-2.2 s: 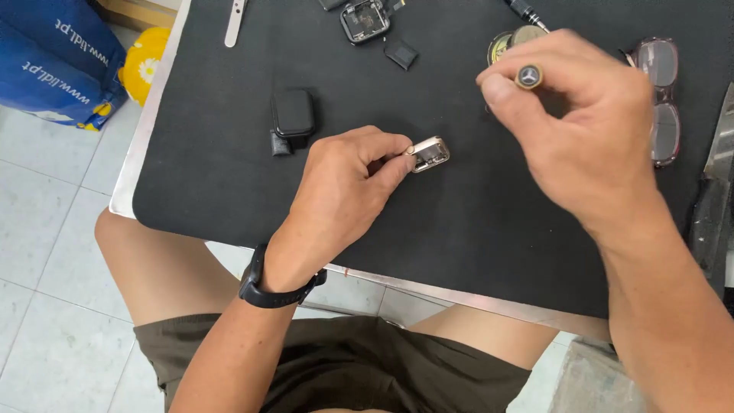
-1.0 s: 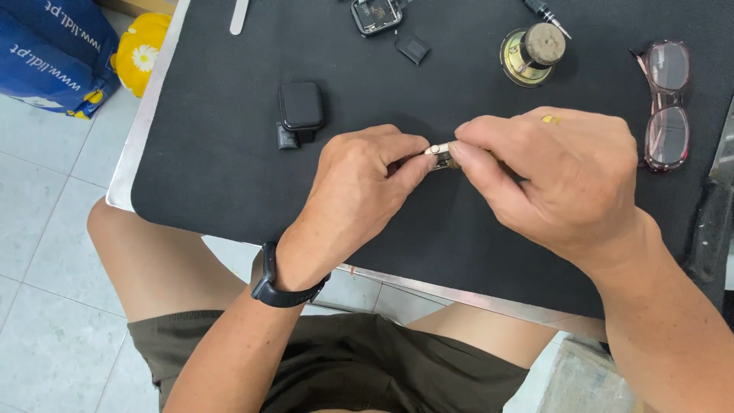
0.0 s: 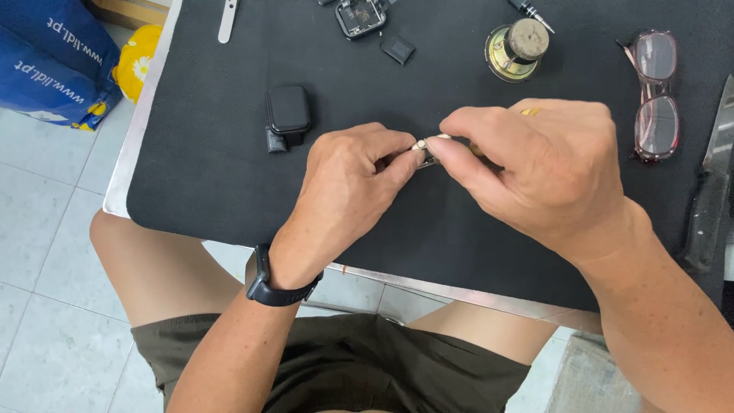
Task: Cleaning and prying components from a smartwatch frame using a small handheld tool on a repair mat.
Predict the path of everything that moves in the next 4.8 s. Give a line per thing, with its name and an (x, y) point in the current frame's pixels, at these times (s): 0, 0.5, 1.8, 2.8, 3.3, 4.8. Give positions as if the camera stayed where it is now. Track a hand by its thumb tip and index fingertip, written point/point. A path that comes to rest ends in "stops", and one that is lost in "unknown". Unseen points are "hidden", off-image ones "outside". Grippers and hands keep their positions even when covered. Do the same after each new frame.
left hand: (418, 150)/(385, 179) (415, 148)/(383, 178) (417, 149)/(382, 181) (419, 151)/(398, 178) (423, 155)/(422, 159) (424, 155)/(425, 156)
right hand: (438, 131)/(457, 131) (470, 134)/(434, 119) (438, 120)/(445, 112) (437, 129)/(447, 119) (440, 132)/(464, 116) (448, 140)/(437, 134)

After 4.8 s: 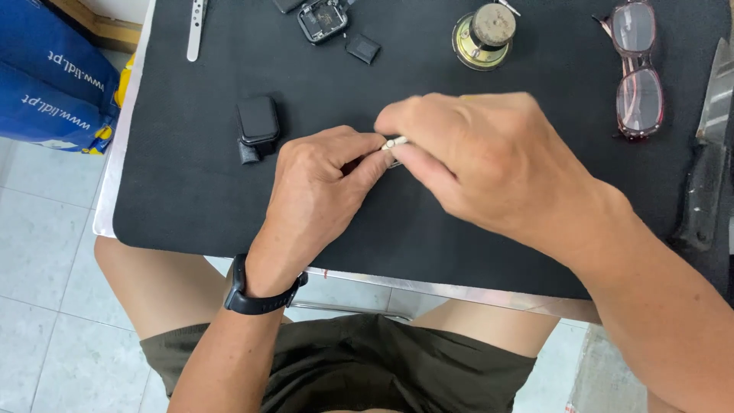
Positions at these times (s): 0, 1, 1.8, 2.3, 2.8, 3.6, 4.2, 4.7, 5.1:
gold smartwatch frame: (393, 151) (407, 153) (396, 139) (395, 139) (410, 143) stops
brass precision screwdriver: hidden (486, 128) (481, 108) (464, 111) (470, 117) (444, 123) (449, 122) hidden hidden
left hand: (392, 153)/(393, 154) (391, 160)/(395, 154) (377, 149)/(382, 157) (373, 151)/(387, 139) (394, 152)/(407, 123) (396, 146)/(381, 166) (393, 146)/(371, 173) (394, 145)/(377, 172) (393, 144)/(378, 172)
right hand: (408, 137)/(393, 132) (478, 139)/(448, 109) (459, 102)/(452, 79) (445, 100)/(433, 80) (456, 102)/(436, 87) (430, 114)/(417, 105) (422, 113)/(420, 108) (436, 99)/(432, 117) (435, 96)/(429, 115)

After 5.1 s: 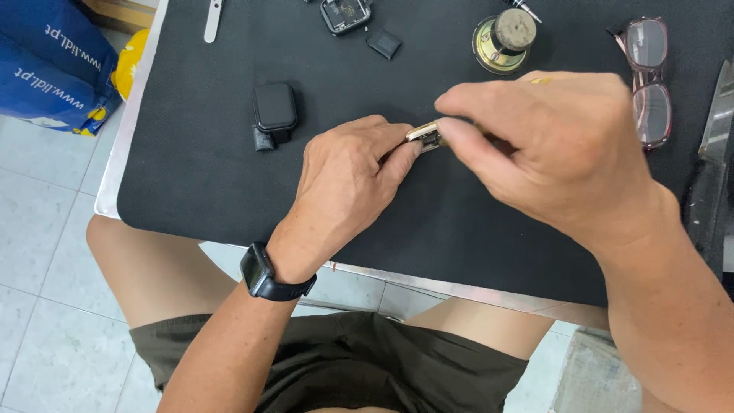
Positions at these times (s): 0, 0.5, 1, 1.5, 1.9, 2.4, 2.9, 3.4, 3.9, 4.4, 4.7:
left hand: (412, 139)/(394, 167) (415, 142)/(391, 167) (410, 140)/(388, 169) (412, 140)/(389, 170) (415, 142)/(393, 167) (417, 134)/(420, 130) (419, 134)/(422, 132) (422, 132)/(418, 145) (419, 131)/(414, 149) (421, 133)/(424, 136) (420, 133)/(418, 145)
right hand: (461, 93)/(455, 111) (450, 103)/(451, 114) (452, 101)/(453, 112) (448, 103)/(452, 113) (456, 111)/(446, 101) (459, 96)/(458, 100) (454, 102)/(452, 88) (462, 119)/(431, 92) (447, 103)/(455, 77) (450, 106)/(439, 92) (453, 107)/(443, 90)

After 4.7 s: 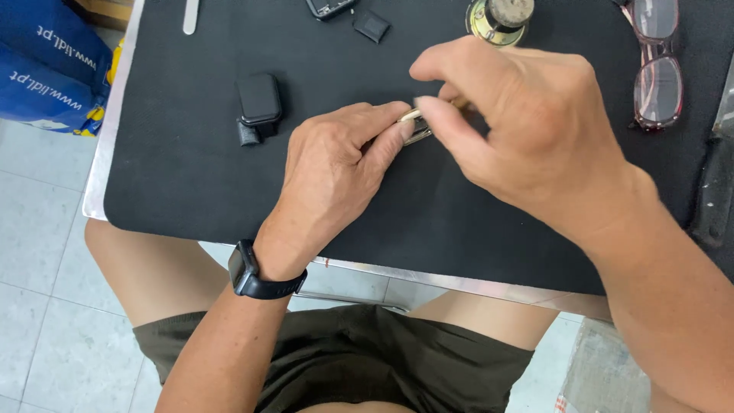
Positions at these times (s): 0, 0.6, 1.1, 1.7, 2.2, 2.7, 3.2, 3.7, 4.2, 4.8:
left hand: (407, 122)/(407, 135) (406, 124)/(412, 124) (410, 120)/(404, 140) (407, 121)/(410, 133) (410, 121)/(410, 133) (407, 123)/(397, 147) (408, 123)/(398, 146) (410, 123)/(400, 142) (406, 125)/(401, 139) (409, 123)/(373, 162)
right hand: (441, 93)/(429, 75) (433, 91)/(428, 61) (448, 105)/(415, 81) (441, 97)/(424, 86) (433, 98)/(439, 78) (425, 99)/(427, 79) (426, 97)/(427, 81) (426, 99)/(422, 87) (422, 96)/(427, 84) (411, 91)/(433, 92)

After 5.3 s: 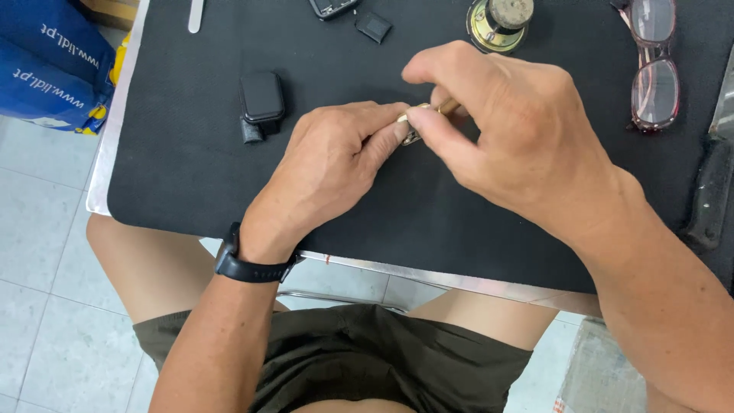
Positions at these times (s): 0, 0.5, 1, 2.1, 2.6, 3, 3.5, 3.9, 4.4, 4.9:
brass precision screwdriver: (450, 107) (469, 103) (460, 110) (458, 115) (460, 116) (462, 116) (451, 116) (459, 112) (455, 115) (438, 116)
left hand: (407, 120)/(380, 152) (399, 122)/(386, 152) (402, 122)/(384, 152) (404, 126)/(418, 124) (401, 124)/(393, 152) (401, 123)/(385, 155) stops
right hand: (431, 102)/(418, 82) (431, 85)/(437, 74) (424, 95)/(426, 83) (414, 89)/(431, 96) (422, 81)/(434, 96) (425, 81)/(434, 96) (418, 92)/(425, 93) (437, 82)/(428, 91) (429, 88)/(425, 91) (439, 105)/(404, 77)

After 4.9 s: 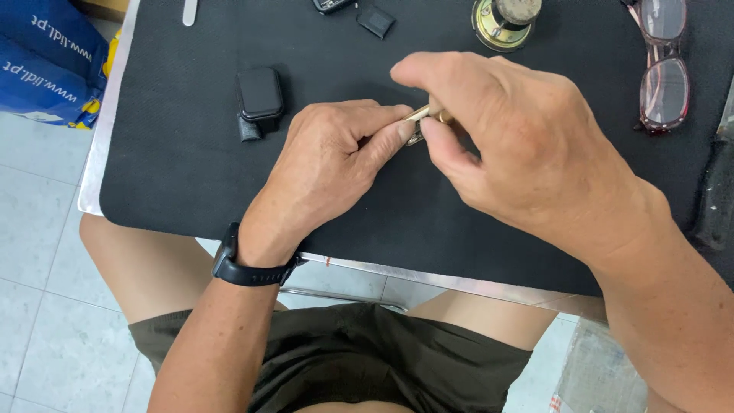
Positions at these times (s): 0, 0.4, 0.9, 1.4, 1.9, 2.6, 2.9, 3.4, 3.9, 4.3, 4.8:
brass precision screwdriver: (445, 117) (451, 117) (457, 116) (454, 115) (451, 113) (441, 121) (446, 117) (454, 112) (462, 106) (449, 104) (445, 98)
left hand: (411, 121)/(384, 156) (409, 123)/(396, 155) (410, 125)/(406, 151) (413, 126)/(391, 160) (412, 122)/(390, 158) (411, 120)/(385, 160) (416, 124)/(427, 130) (416, 120)/(373, 160) (410, 119)/(379, 156) (414, 119)/(384, 158) (415, 120)/(398, 150)
right hand: (446, 106)/(411, 76) (438, 93)/(428, 83) (436, 93)/(426, 82) (415, 103)/(414, 99) (447, 104)/(419, 72) (455, 118)/(408, 94) (437, 114)/(397, 92) (429, 113)/(397, 83) (426, 90)/(430, 75) (425, 99)/(426, 84) (431, 94)/(428, 71)

